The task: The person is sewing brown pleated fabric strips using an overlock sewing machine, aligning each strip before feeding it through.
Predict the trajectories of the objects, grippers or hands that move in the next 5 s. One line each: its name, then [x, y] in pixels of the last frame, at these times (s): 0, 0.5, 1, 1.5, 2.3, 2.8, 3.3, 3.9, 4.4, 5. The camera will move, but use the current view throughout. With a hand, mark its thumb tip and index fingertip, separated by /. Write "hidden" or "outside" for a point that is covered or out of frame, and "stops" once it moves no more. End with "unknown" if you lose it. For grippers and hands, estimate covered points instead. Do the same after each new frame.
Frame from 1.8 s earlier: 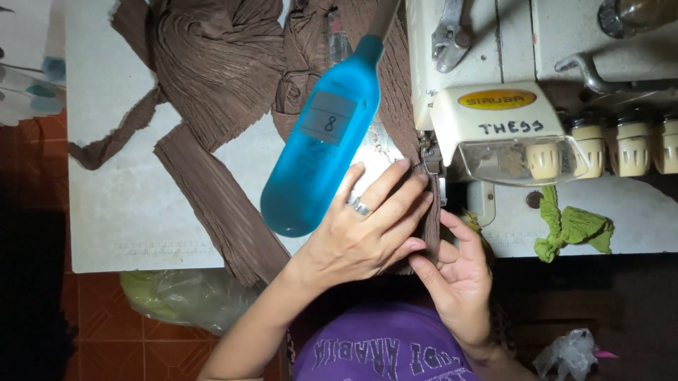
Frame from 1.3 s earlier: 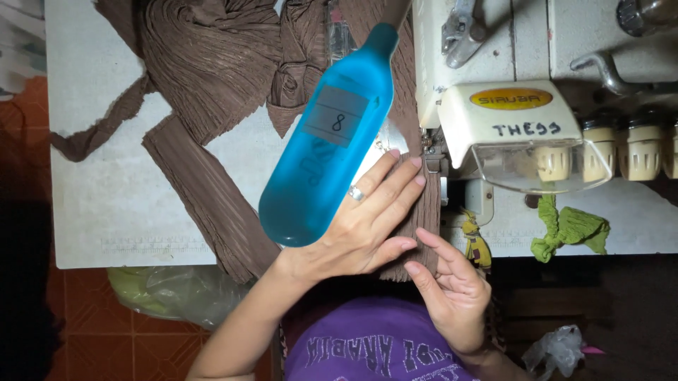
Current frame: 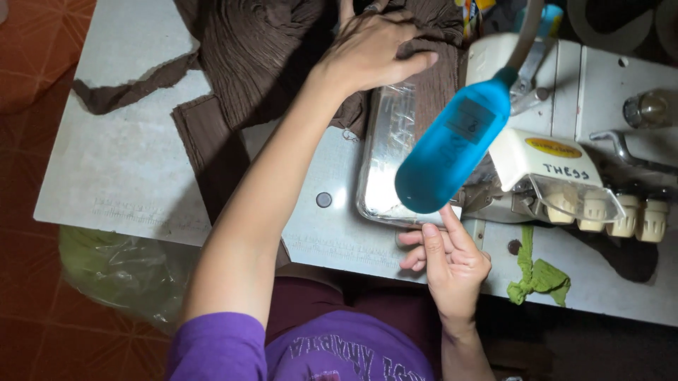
brown pleated fabric strip: [215, 159] [215, 159] [226, 179] [395, 307] [431, 240] [436, 235] [439, 189] [429, 112] stops
left hand: [435, 57]/[418, 37] [327, 70]/[320, 47] [264, 262]/[264, 256] [429, 290]/[414, 300] [461, 183]/[452, 176] [450, 227]/[450, 179] [441, 122]/[441, 100] [379, 53]/[371, 28] [244, 250]/[242, 250] [240, 236]/[234, 236]
right hand: [428, 230]/[441, 198] [409, 282]/[417, 239] [392, 291]/[387, 263] [385, 315]/[388, 286] [409, 286]/[452, 247] [410, 278]/[432, 249] [422, 246]/[439, 210] [437, 261]/[446, 224] [419, 282]/[414, 262] [394, 287]/[385, 271]

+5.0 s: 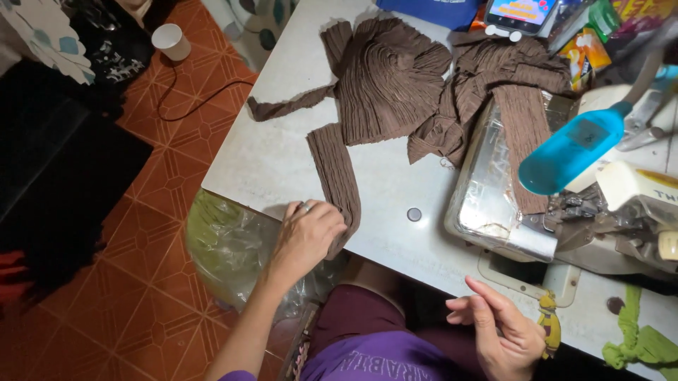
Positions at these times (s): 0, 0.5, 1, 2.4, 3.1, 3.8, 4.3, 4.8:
brown pleated fabric strip: [337, 182] [391, 208] [550, 250] [525, 256] [533, 199] [540, 144] stops
brown pleated fabric strip: hidden [340, 173] [340, 173] [340, 173] [340, 173] [340, 173] [327, 168] [335, 175]
left hand: [343, 227]/[338, 226] [425, 235]/[403, 223] [552, 354]/[558, 303] [540, 210]/[562, 150] [548, 106]/[516, 103] [370, 273]/[348, 246] [345, 228]/[355, 222] [348, 233]/[353, 235]
right hand: [478, 295]/[471, 279] [414, 187]/[386, 187] [523, 244]/[491, 236] [497, 297]/[521, 272] [516, 257]/[532, 228] [484, 299]/[483, 274] [463, 310]/[458, 289] [466, 313]/[461, 293]

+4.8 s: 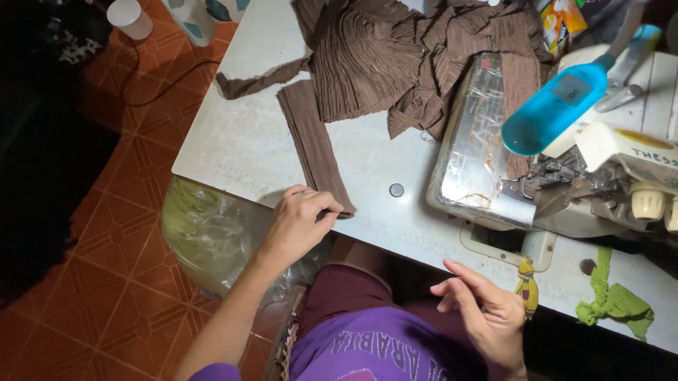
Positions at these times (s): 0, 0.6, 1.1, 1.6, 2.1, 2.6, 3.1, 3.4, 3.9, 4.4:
brown pleated fabric strip: [316, 150] [318, 132] [496, 251] [494, 238] [495, 240] [497, 222] [516, 124] [517, 114] [524, 113] [524, 113]
left hand: [333, 210]/[337, 212] [345, 174]/[348, 168] [538, 216]/[507, 211] [532, 182]/[518, 181] [521, 217]/[517, 195] [529, 166]/[512, 153] [529, 96]/[536, 50] [498, 56]/[491, 28] [334, 239]/[328, 213] [327, 214]/[335, 215]
right hand: [453, 282]/[447, 263] [450, 274]/[458, 240] [475, 275]/[466, 260] [472, 281]/[481, 252] [470, 281]/[497, 254] [485, 259]/[510, 234] [501, 220]/[514, 195] [496, 217]/[514, 186] [471, 257]/[471, 233] [446, 273]/[439, 254]

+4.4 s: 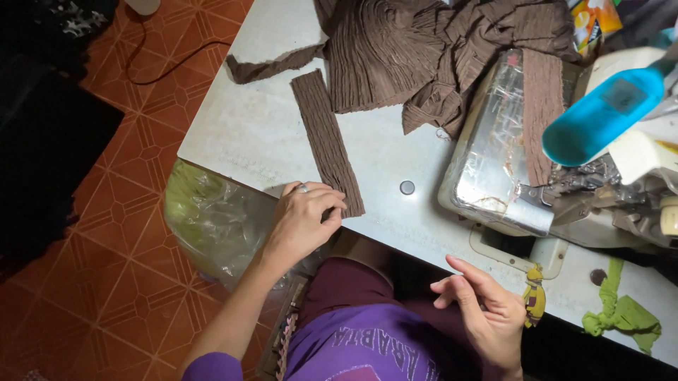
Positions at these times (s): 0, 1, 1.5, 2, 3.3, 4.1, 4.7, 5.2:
brown pleated fabric strip: [327, 143] [391, 177] [521, 250] [517, 246] [525, 195] [543, 109] stops
brown pleated fabric strip: hidden [337, 145] [337, 145] [337, 145] [337, 145] [337, 145] [337, 177] [472, 281]
left hand: [335, 209]/[343, 210] [428, 257]/[414, 260] [524, 286]/[542, 242] [530, 256]/[546, 211] [505, 90]/[550, 77] [457, 52]/[452, 25] [366, 238]/[373, 241] [520, 267]/[507, 262]
right hand: [456, 278]/[449, 258] [377, 133]/[356, 124] [491, 244]/[477, 225] [489, 288]/[512, 262] [517, 248]/[529, 226] [494, 269]/[505, 233] [412, 255]/[388, 241] [506, 297]/[471, 263]

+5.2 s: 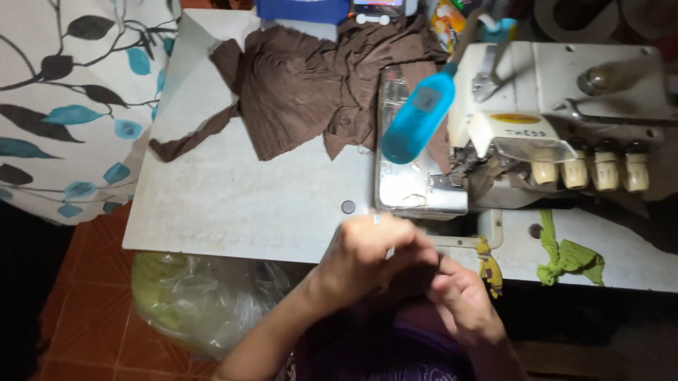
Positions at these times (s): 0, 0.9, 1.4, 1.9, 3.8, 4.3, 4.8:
brown pleated fabric strip: [411, 277] [444, 228] [443, 217] [442, 204] [420, 92] stops
bunch of brown fabric strips: hidden hidden hidden hidden [252, 101] [222, 134] [253, 174]
left hand: [431, 253]/[423, 252] [458, 171]/[439, 178] [452, 195]/[447, 130] [415, 99]/[431, 76] [225, 89]/[222, 76] [228, 167]/[243, 170] [284, 249]/[279, 235]
right hand: [440, 283]/[409, 260] [445, 265]/[467, 225] [437, 270]/[449, 239] [437, 243]/[449, 215] unknown

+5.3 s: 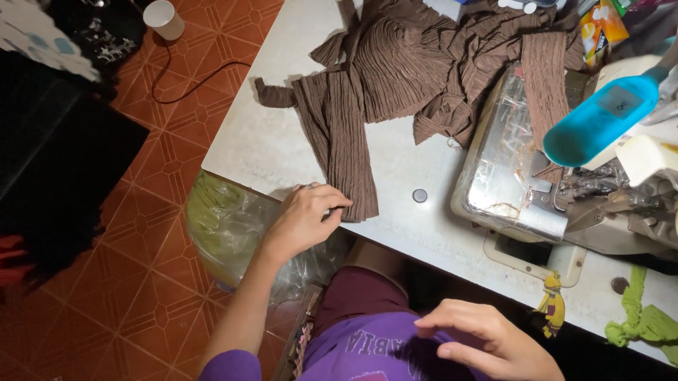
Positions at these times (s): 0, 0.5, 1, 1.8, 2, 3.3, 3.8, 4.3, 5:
brown pleated fabric strip: [321, 143] [321, 129] [432, 184] [577, 236] [569, 237] [538, 196] [545, 118] [551, 106] [551, 106]
brown pleated fabric strip: hidden hidden hidden [346, 137] [346, 137] [346, 137] [346, 137] [346, 137] [348, 119]
left hand: [339, 211]/[349, 205] [337, 187]/[339, 193] [439, 289]/[430, 299] [539, 258]/[554, 217] [539, 246]/[559, 210] [562, 121]/[570, 68] [560, 43]/[526, 62] [387, 128]/[382, 123] [357, 180]/[359, 174]
right hand: [436, 348]/[414, 330] [404, 263]/[385, 246] [407, 135]/[388, 125] [516, 263]/[572, 233] [496, 285]/[540, 252] [528, 240]/[537, 214] [519, 234]/[538, 196] [485, 301]/[483, 267] [471, 291]/[474, 257]

